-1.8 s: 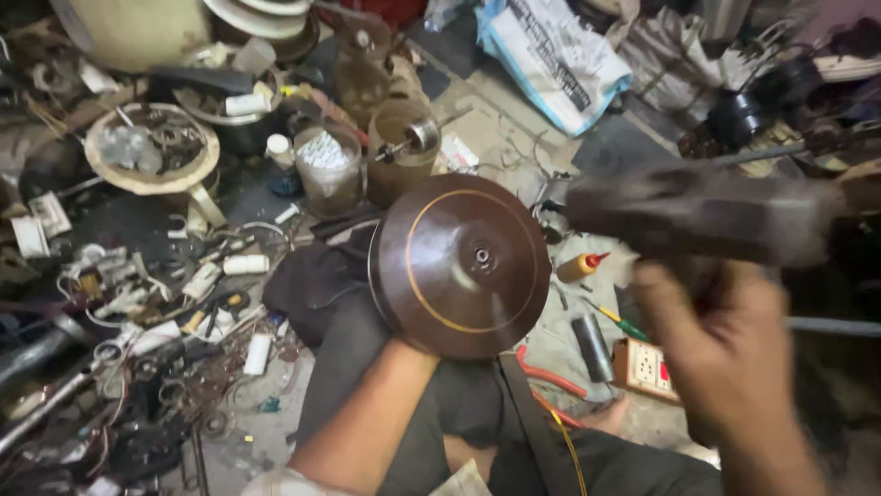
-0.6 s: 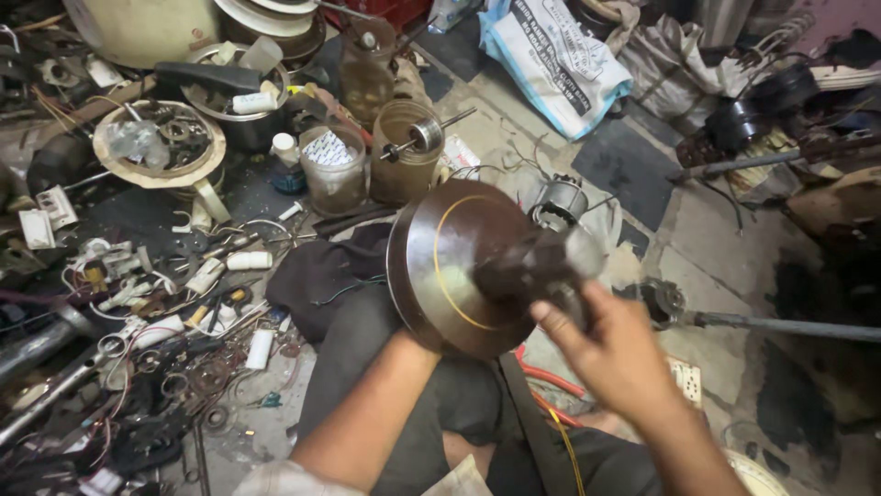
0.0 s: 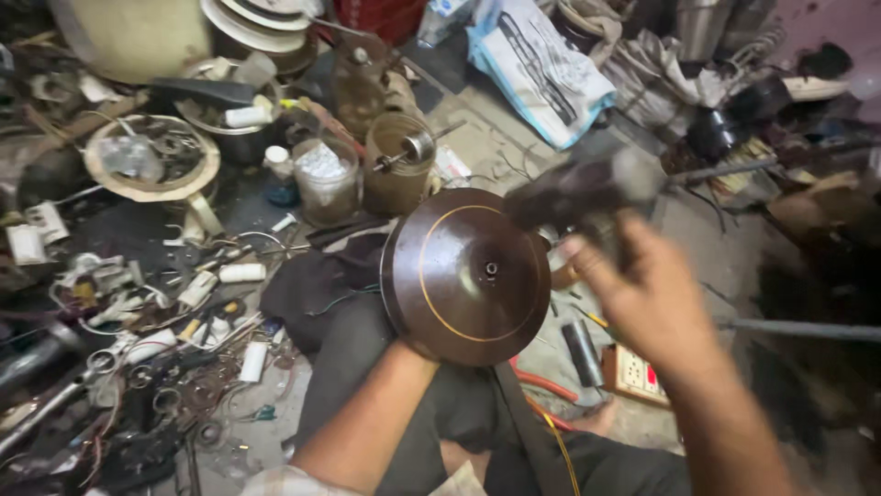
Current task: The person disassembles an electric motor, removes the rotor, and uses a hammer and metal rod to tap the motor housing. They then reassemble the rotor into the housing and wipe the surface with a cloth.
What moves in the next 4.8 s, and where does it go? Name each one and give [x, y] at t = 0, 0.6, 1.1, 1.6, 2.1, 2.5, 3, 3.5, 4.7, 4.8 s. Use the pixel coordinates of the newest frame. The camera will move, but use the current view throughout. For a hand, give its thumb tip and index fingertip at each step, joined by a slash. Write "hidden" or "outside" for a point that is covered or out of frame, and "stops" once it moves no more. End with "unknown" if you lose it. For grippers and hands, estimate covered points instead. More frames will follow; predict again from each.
round brown ceiling fan motor housing: hidden hidden hidden [521, 297] [535, 330] [457, 330] [418, 321] [421, 296] [427, 291] [440, 284]
metal-handled hammer: [592, 209] [649, 279] [570, 332] [639, 400] [596, 368] stops
right hand: [574, 247]/[582, 227] [599, 314]/[612, 309] [558, 360]/[583, 362] [578, 379]/[587, 357] [585, 346]/[576, 326] [499, 347]/[520, 300] [498, 334]/[487, 310] [532, 264]/[545, 234] [519, 217]/[521, 210] [524, 211]/[525, 205]

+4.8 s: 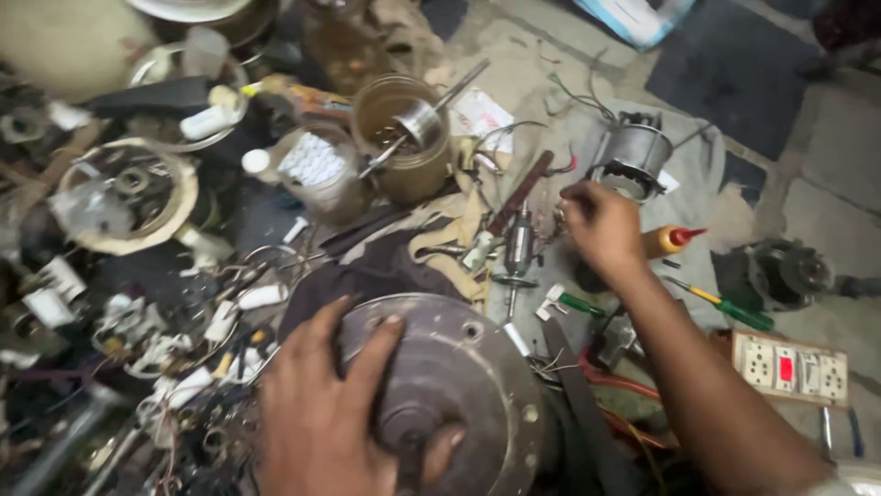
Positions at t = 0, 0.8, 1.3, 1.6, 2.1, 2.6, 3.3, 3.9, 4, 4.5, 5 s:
round brown ceiling fan motor housing: [427, 406] [412, 478] [414, 485] [399, 482] [400, 493] outside [369, 476] outside outside outside outside
left hand: [450, 434]/[388, 324] [464, 484]/[397, 376] outside/[348, 379] [314, 494]/[289, 398] [300, 464]/[311, 385] [219, 480]/[253, 387] outside/[223, 474] outside/[227, 492] outside/[226, 494] outside outside/[244, 467]
right hand: [564, 203]/[564, 193] [475, 371]/[484, 354] [472, 378]/[478, 346] [447, 369]/[446, 347] [462, 392]/[469, 377] [406, 415]/[410, 398] [463, 410]/[472, 387] outside/[521, 487] outside/[517, 492] outside/[503, 486] outside

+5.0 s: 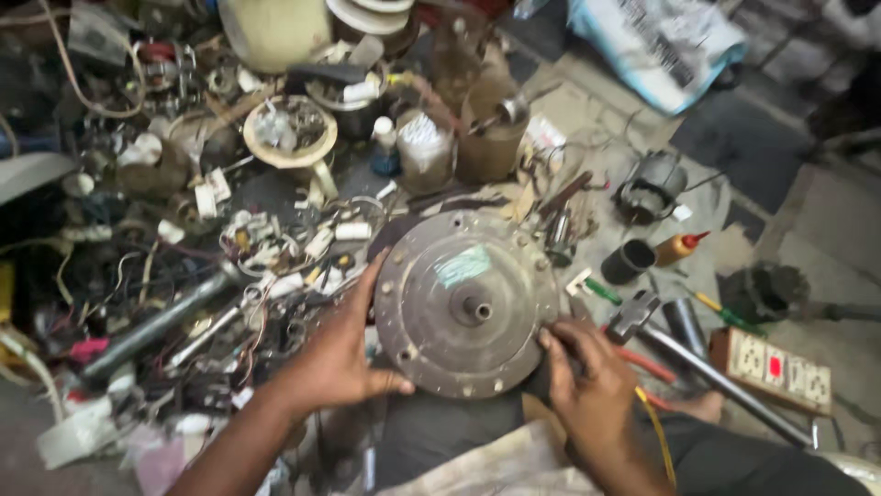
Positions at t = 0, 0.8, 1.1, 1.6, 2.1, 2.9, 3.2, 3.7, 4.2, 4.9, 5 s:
round brown ceiling fan motor housing: [465, 303] [441, 299] [493, 304] [831, 489] [829, 473] outside outside outside outside [796, 495] outside
left hand: [414, 385]/[378, 252] [367, 278]/[365, 254] [443, 266]/[440, 237] [832, 391]/[829, 366] [852, 389]/[848, 364] [857, 417]/[857, 390] [859, 417]/[858, 391] [847, 413]/[847, 390] [839, 410]/[840, 389] [822, 403]/[811, 382] [818, 401]/[813, 383]
right hand: [550, 335]/[556, 325] [559, 306]/[563, 297] [581, 308]/[580, 286] outside outside outside outside outside outside outside outside

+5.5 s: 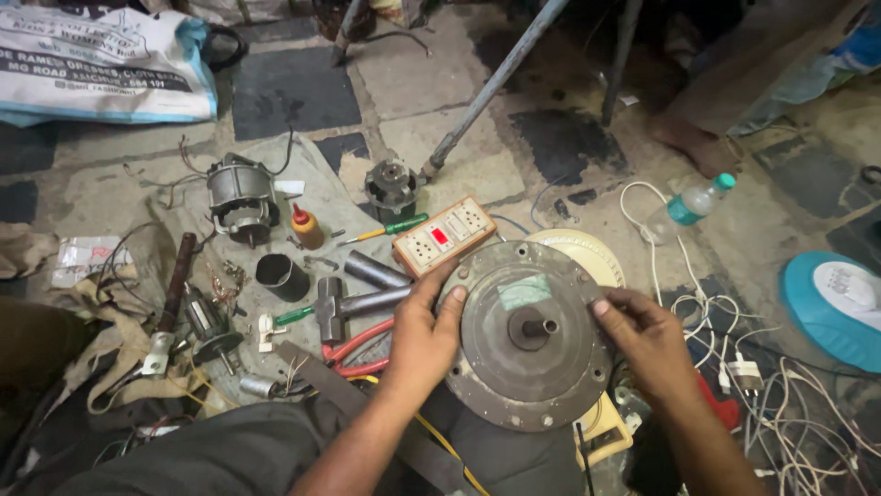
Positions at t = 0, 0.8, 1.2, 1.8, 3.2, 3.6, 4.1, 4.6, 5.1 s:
round brown ceiling fan motor housing: [526, 335] [527, 336] [529, 337] [538, 346] [524, 355] [530, 360] stops
small metal screw: hidden [519, 251] [528, 247] hidden hidden [582, 309] [585, 309] [589, 315] [596, 317]
left hand: [461, 289]/[454, 261] [467, 290]/[458, 258] [463, 291]/[455, 269] [469, 311]/[453, 280] [456, 313]/[449, 292] [474, 299]/[467, 281] [466, 302]/[465, 286] [461, 301]/[463, 291] [459, 306]/[460, 297]
right hand: [603, 306]/[601, 291] [528, 259]/[522, 245] [526, 260]/[528, 246] [527, 267]/[527, 260] [581, 305]/[589, 296] [589, 318]/[589, 305] [592, 318]/[591, 307] [598, 323]/[599, 310] [600, 328]/[602, 313]

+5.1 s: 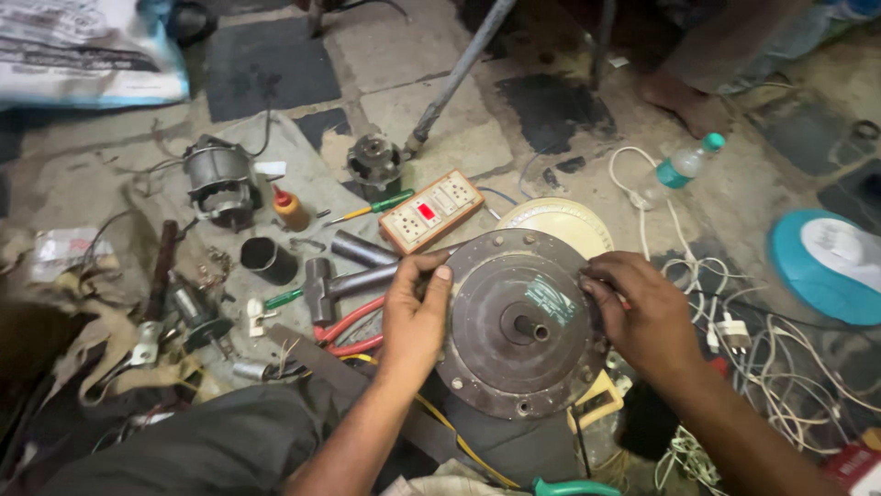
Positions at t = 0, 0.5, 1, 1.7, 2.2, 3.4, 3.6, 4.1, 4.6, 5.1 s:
small metal screw: [582, 274] [578, 273] [571, 266] [561, 258] hidden [566, 258] stops
left hand: [445, 271]/[446, 262] [448, 300]/[429, 269] [464, 262]/[453, 235] [487, 239]/[486, 225] [496, 238]/[496, 221] [490, 241]/[483, 224] [490, 242]/[483, 225] [498, 242]/[491, 226] stops
right hand: [586, 285]/[588, 270] [590, 281]/[590, 265] [580, 275]/[582, 261] [574, 268]/[568, 255] [573, 270]/[570, 258] [570, 271]/[571, 250] [579, 273]/[572, 257] [583, 278]/[573, 263] [583, 276]/[572, 260] [575, 277]/[568, 259]

